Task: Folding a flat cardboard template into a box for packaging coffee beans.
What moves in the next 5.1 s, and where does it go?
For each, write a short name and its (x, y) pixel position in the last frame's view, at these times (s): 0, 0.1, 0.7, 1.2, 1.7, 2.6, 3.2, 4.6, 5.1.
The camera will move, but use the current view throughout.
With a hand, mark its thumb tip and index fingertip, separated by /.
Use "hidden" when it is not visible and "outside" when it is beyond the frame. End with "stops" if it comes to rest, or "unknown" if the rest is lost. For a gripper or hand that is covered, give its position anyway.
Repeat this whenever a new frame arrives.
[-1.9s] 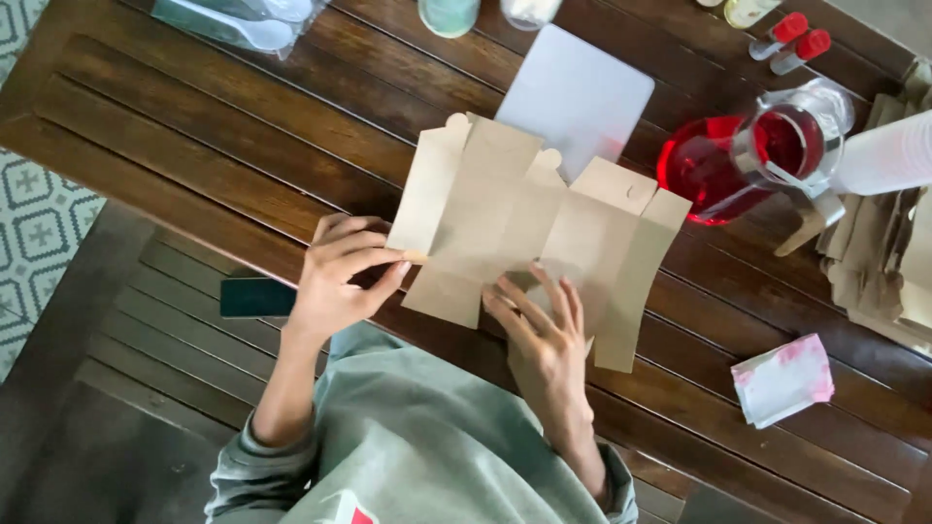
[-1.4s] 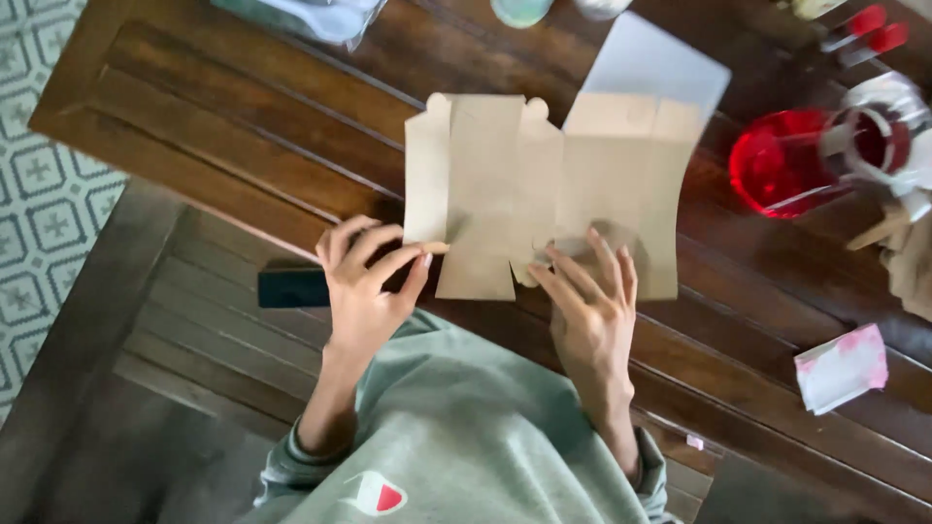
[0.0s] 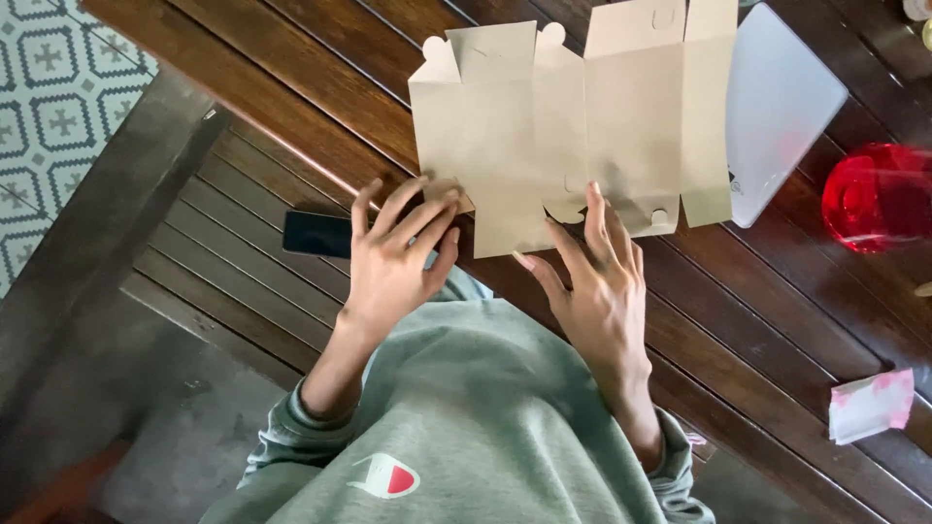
left hand: (453, 222)/(457, 210) (445, 219)/(454, 208) (418, 210)/(443, 179) (425, 206)/(445, 188) (427, 207)/(444, 190) (424, 211)/(443, 195) (417, 214)/(437, 198) (392, 202)/(437, 197) (432, 211)/(439, 200)
right hand: (522, 255)/(548, 228) (525, 253)/(552, 230) (433, 262)/(465, 216) (432, 247)/(469, 208) (436, 240)/(466, 205) (443, 241)/(462, 214) (447, 242)/(437, 217) (416, 273)/(435, 214) (436, 251)/(465, 200)

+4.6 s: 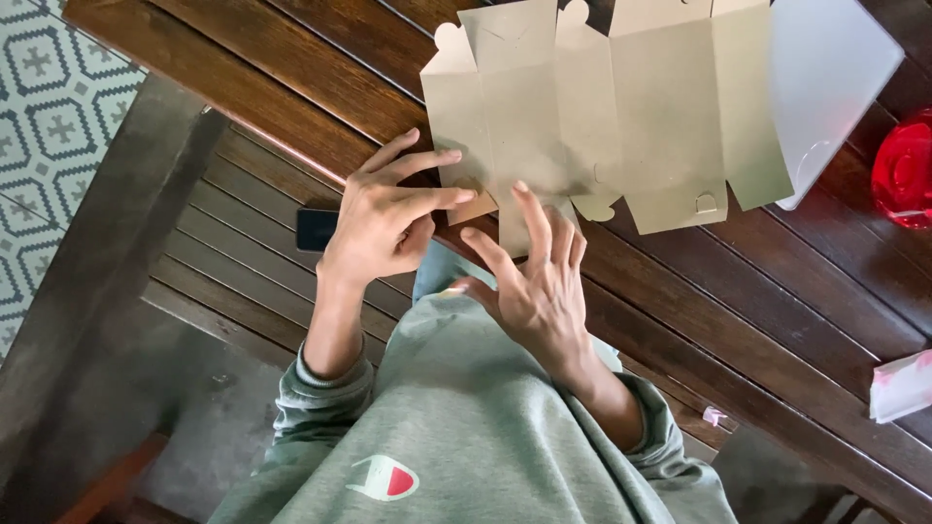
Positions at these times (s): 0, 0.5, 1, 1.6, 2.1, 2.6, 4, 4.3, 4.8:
left hand: (416, 208)/(464, 201) (458, 215)/(466, 204) (467, 218)/(471, 203) (474, 215)/(471, 206) (507, 230)/(479, 202) (502, 180)/(509, 174) (491, 190)/(504, 189) (506, 198)/(503, 191) (511, 191)/(502, 188)
right hand: (446, 283)/(462, 219) (465, 258)/(494, 203) (525, 273)/(532, 250) (548, 235)/(577, 210) (558, 195)/(600, 151) (553, 189)/(561, 186) (496, 247)/(507, 212) (497, 244)/(507, 218) (512, 227)/(516, 205)

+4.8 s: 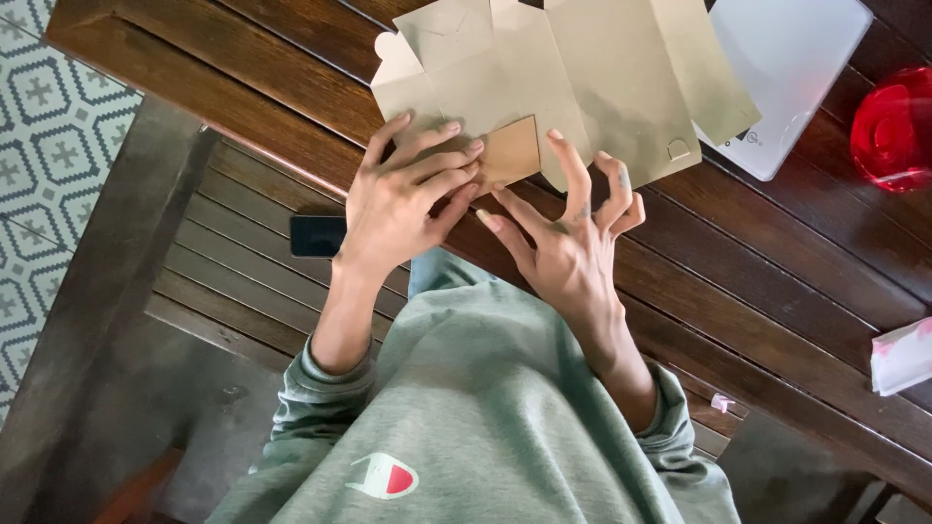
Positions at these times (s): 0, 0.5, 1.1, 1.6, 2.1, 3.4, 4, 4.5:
brown cardboard box template: (559, 84) (561, 83) (559, 82) (558, 82) (557, 82) (558, 84) (549, 93) (532, 110)
left hand: (481, 179)/(472, 177) (488, 174)/(479, 176) (479, 179)/(468, 176) (469, 181)/(466, 181) (474, 183)/(467, 187) (477, 183)/(477, 177) (483, 202)/(462, 197) (468, 213)/(460, 205)
right hand: (484, 214)/(488, 192) (491, 207)/(497, 192) (471, 229)/(489, 190) (451, 248)/(477, 192) (473, 239)/(506, 190) (472, 233)/(511, 184) (546, 226)/(570, 199) (519, 241)/(542, 208)

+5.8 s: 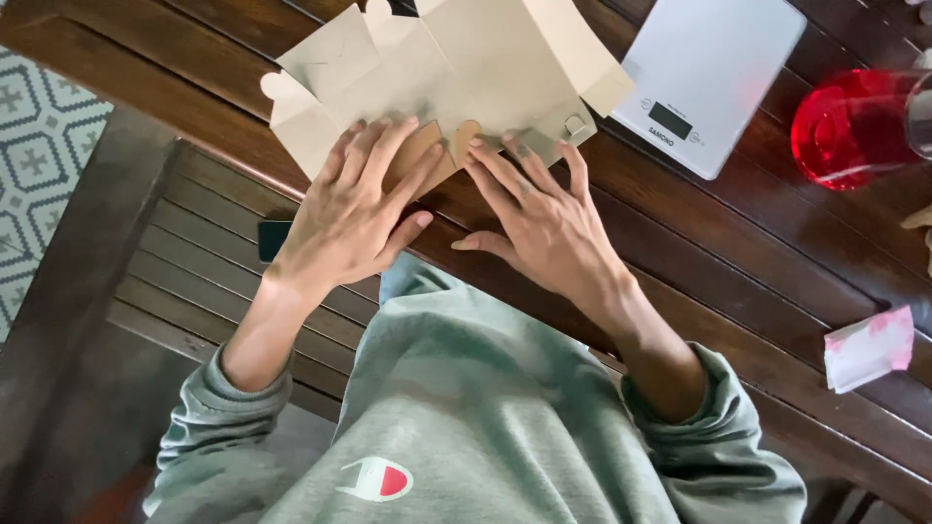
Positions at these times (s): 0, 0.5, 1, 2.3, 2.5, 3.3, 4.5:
brown cardboard box template: (446, 87) (445, 69) (447, 54) outside (461, 6) (453, 42) (451, 18)
left hand: (432, 212)/(436, 152) (441, 184)/(428, 147) (464, 186)/(460, 125) (463, 172)/(496, 91) (457, 159)/(496, 93) (445, 154)/(492, 102) (457, 149)/(496, 97)
right hand: (456, 252)/(466, 161) (466, 237)/(469, 154) (476, 198)/(482, 130) (479, 187)/(513, 103) (475, 192)/(510, 108) (474, 182)/(506, 112) (486, 156)/(509, 107)

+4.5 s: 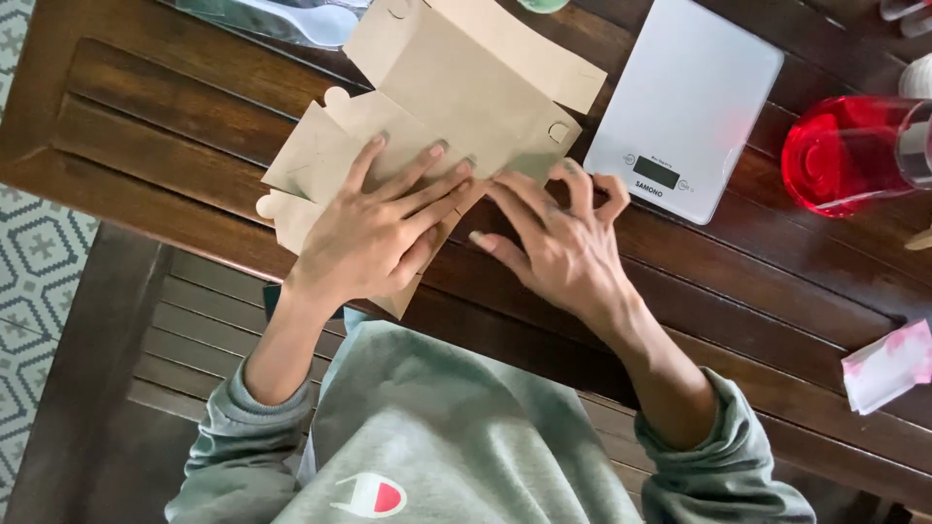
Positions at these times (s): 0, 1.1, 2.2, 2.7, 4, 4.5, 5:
brown cardboard box template: (422, 134) (422, 140) (422, 162) (424, 154) (414, 146) (414, 146) (418, 153)
left hand: (445, 232)/(477, 180) (446, 237)/(478, 187) (509, 299)/(554, 275) (460, 258)/(504, 189) (443, 259)/(468, 148) (445, 257)/(484, 159) (471, 234)/(503, 187)
right hand: (474, 240)/(492, 186) (471, 253)/(489, 188) (468, 319)/(463, 289) (440, 352)/(441, 295) (477, 247)/(488, 201) (479, 246)/(493, 205) (508, 230)/(543, 193)

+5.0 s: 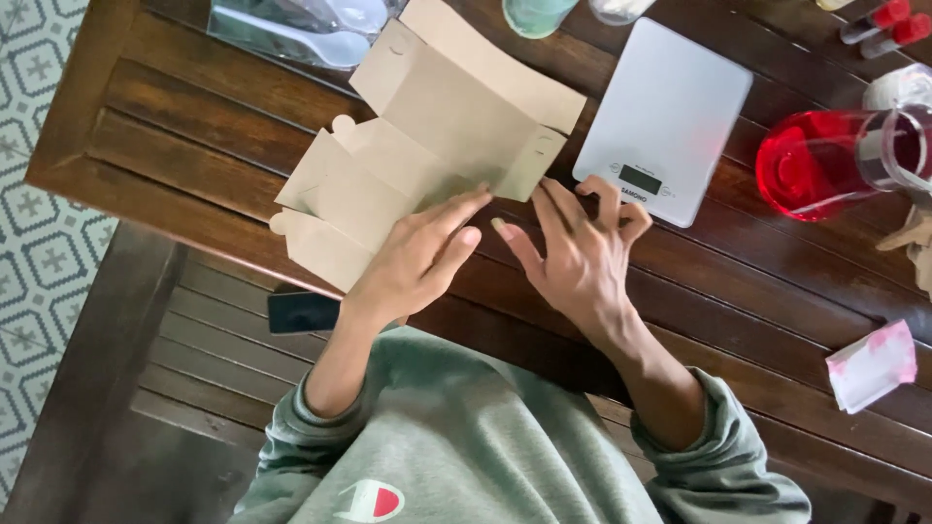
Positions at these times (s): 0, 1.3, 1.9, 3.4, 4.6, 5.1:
brown cardboard box template: (419, 157) (424, 159) (423, 151) (425, 137) (424, 144) (417, 142)
left hand: (466, 231)/(496, 190) (500, 238)/(497, 181) (495, 225)/(497, 185) (486, 260)/(470, 148) (453, 203)/(458, 148) (391, 172)/(449, 146)
right hand: (501, 230)/(533, 198) (491, 236)/(532, 153) (500, 225)/(529, 163) (470, 274)/(508, 185) (436, 319)/(463, 230) (424, 370)/(419, 277)

